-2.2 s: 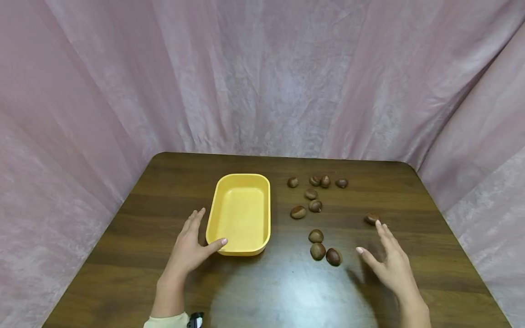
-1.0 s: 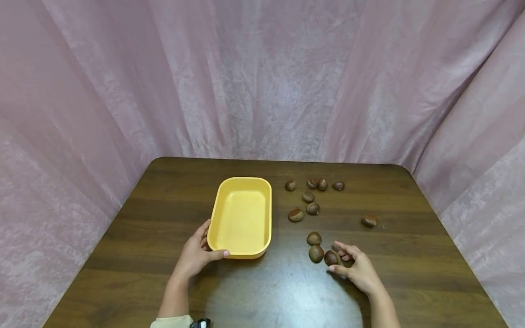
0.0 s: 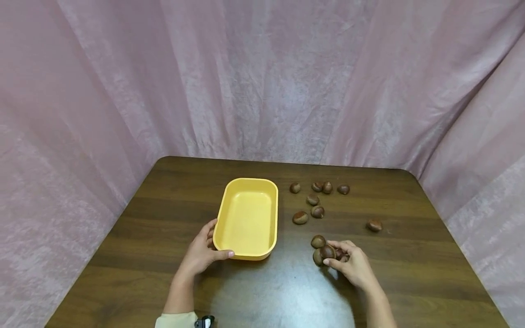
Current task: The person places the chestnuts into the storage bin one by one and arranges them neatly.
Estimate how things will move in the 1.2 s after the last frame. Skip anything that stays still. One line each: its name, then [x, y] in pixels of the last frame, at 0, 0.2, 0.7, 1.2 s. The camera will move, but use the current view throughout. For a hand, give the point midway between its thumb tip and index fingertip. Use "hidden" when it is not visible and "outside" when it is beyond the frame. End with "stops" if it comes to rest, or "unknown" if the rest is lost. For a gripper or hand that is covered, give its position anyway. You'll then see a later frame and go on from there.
brown chestnut: [327, 252] [319, 243] [309, 226] [291, 213]
right hand: [322, 251] [315, 243] [303, 225] [288, 212]

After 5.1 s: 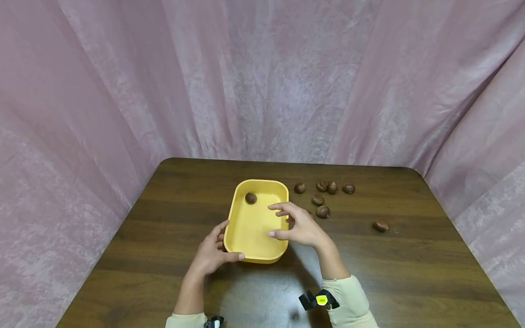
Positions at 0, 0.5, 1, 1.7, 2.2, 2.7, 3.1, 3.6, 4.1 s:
brown chestnut: hidden hidden [325, 242] [325, 242] [325, 242] [324, 233] [311, 220] [287, 210] [267, 201]
right hand: [267, 221] [289, 230] [312, 235] [324, 230] [320, 238] [319, 229] [307, 218] [283, 209] [262, 200]

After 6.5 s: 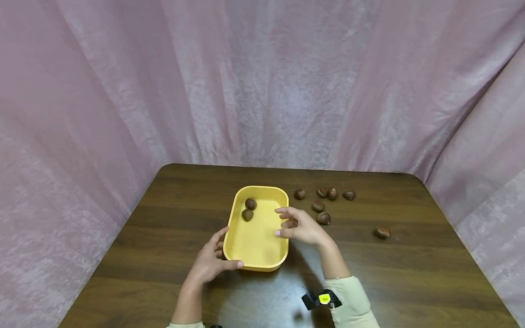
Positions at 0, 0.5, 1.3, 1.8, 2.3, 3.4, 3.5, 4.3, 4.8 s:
brown chestnut: hidden [329, 266] [329, 266] [329, 266] [330, 266] [309, 238] [306, 234] [280, 219] [270, 215]
right hand: [273, 221] [287, 234] [311, 251] [322, 256] [323, 264] [304, 239] [300, 234] [276, 218] [266, 215]

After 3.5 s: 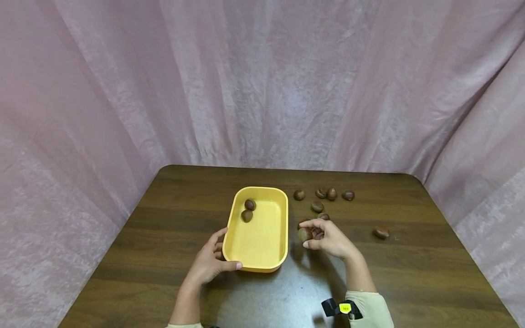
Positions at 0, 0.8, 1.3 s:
brown chestnut: [304, 235] [279, 219] [269, 216]
right hand: [299, 235] [275, 219] [265, 216]

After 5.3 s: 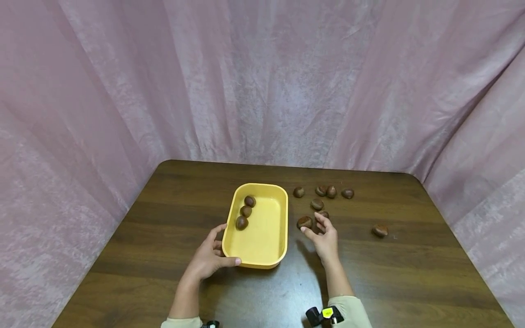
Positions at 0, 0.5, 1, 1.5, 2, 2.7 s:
oval brown chestnut: [304, 222] [304, 222] [305, 224] [302, 219] [289, 216] [269, 222]
right hand: [306, 220] [303, 221] [303, 222] [299, 218] [285, 218] [267, 222]

